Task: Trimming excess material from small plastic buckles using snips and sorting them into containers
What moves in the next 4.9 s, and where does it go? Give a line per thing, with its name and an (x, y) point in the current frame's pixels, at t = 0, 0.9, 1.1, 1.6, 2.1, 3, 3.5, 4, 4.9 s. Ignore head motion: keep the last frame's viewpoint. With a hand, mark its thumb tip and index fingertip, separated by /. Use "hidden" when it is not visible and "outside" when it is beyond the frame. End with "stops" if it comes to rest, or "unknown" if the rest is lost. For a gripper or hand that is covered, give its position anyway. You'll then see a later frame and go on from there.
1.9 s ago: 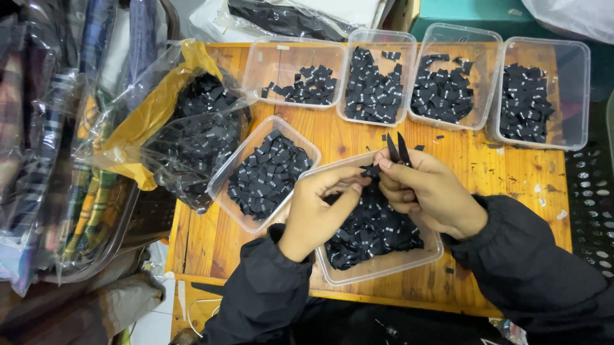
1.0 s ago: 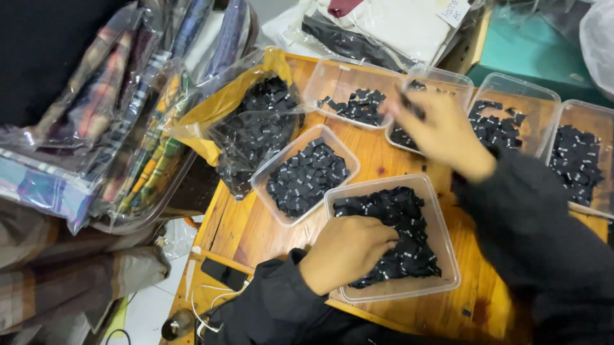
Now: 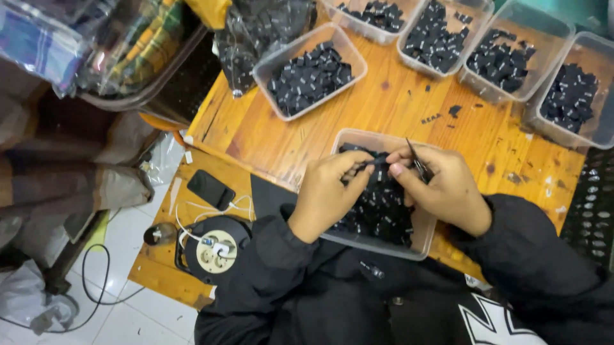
black thread snips: (419, 165) (413, 173) (415, 165) (414, 172) (433, 162) (405, 177) stops
small black buckle piece: (378, 162) (388, 179) (386, 176) (389, 171) (384, 172) (387, 163) stops
left hand: (370, 167)/(373, 158) (379, 186)/(389, 181) (376, 180)/(379, 179) (387, 199)/(387, 154) (382, 177)/(386, 173) (384, 167)/(386, 162) stops
right hand: (394, 167)/(390, 162) (392, 173)/(395, 186) (396, 161)/(395, 178) (395, 172)/(389, 171) (440, 145)/(406, 151) (405, 154)/(394, 185) (403, 155)/(398, 187) stops

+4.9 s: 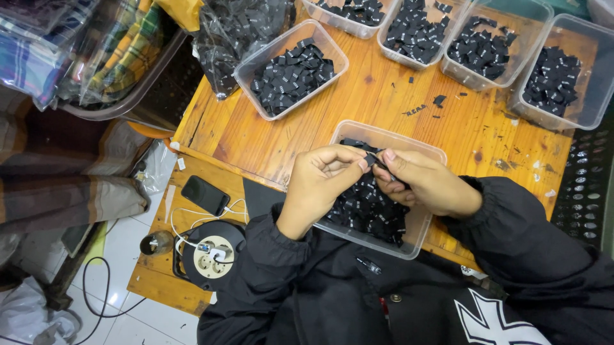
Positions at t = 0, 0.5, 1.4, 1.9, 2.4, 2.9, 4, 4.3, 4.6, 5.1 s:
black thread snips: (389, 170) (388, 169) (404, 148) (406, 146) (406, 153) (408, 150) (407, 148) (391, 169) stops
right hand: (383, 148)/(384, 181) (382, 148)/(384, 182) (383, 156)/(377, 152) (385, 155)/(384, 155) (380, 166)/(378, 158) (382, 165)/(380, 160) (384, 161)/(381, 160) (390, 147)/(374, 177) (387, 149)/(381, 184) (385, 148)/(384, 185)

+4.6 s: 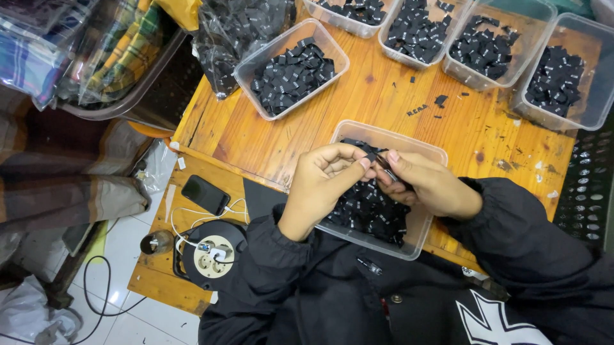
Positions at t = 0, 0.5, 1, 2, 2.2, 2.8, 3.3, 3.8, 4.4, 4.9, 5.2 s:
black thread snips: (390, 171) (390, 169) (388, 167) (388, 167) (392, 167) (406, 146) (421, 145) (510, 59) (419, 159) (421, 147) (416, 151)
small black buckle piece: (370, 157) (372, 158) (373, 159) (373, 160) (371, 156) (376, 160) (397, 146) hidden hidden hidden hidden
small black buckle piece: hidden hidden hidden hidden hidden hidden hidden (388, 169) (382, 158) (381, 159) (378, 163)
left hand: (369, 160)/(369, 156) (372, 161)/(372, 154) (371, 160)/(372, 155) (371, 162)/(371, 157) (366, 159)/(370, 154) (360, 155)/(374, 152) (364, 191)/(371, 191) (386, 173)/(386, 165) (371, 166)/(377, 150) stops
right hand: (388, 150)/(382, 185) (386, 149)/(385, 186) (384, 149)/(388, 184) (384, 148)/(390, 186) (392, 142)/(384, 179) (388, 152)/(384, 152) (395, 151)/(394, 143) (502, 53)/(503, 45) (394, 159)/(384, 142) (392, 154)/(391, 146) (389, 160)/(382, 145)

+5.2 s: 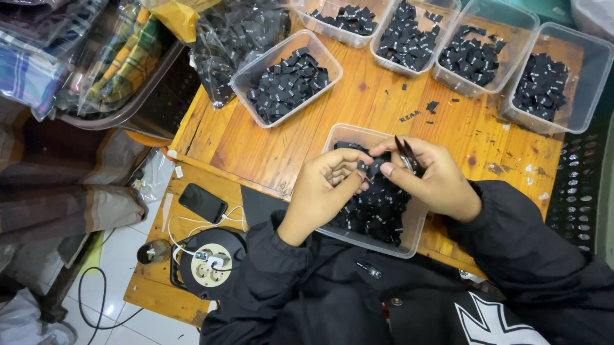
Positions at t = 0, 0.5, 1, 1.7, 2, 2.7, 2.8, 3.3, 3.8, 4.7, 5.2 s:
black thread snips: (408, 157) (410, 156) (410, 149) (411, 156) (409, 162) (408, 156) (408, 156) (410, 155) (409, 156) (407, 158) (393, 158)
left hand: (362, 173)/(371, 159) (356, 166)/(370, 144) (368, 191)/(371, 169) (373, 169)/(382, 167) (371, 162)/(381, 166) (362, 159)/(382, 161) (363, 159)/(382, 160) (351, 150)/(382, 154) (380, 178)/(384, 167) (376, 173)/(378, 163) (371, 169)/(371, 167)
right hand: (382, 166)/(375, 151) (383, 163)/(381, 156) (395, 152)/(387, 135) (383, 156)/(374, 152) (380, 171)/(373, 160) (382, 163)/(378, 162) (383, 166)/(380, 163) (382, 164)/(378, 159) (381, 166)/(379, 163) (381, 162)/(378, 161) (394, 150)/(388, 178)

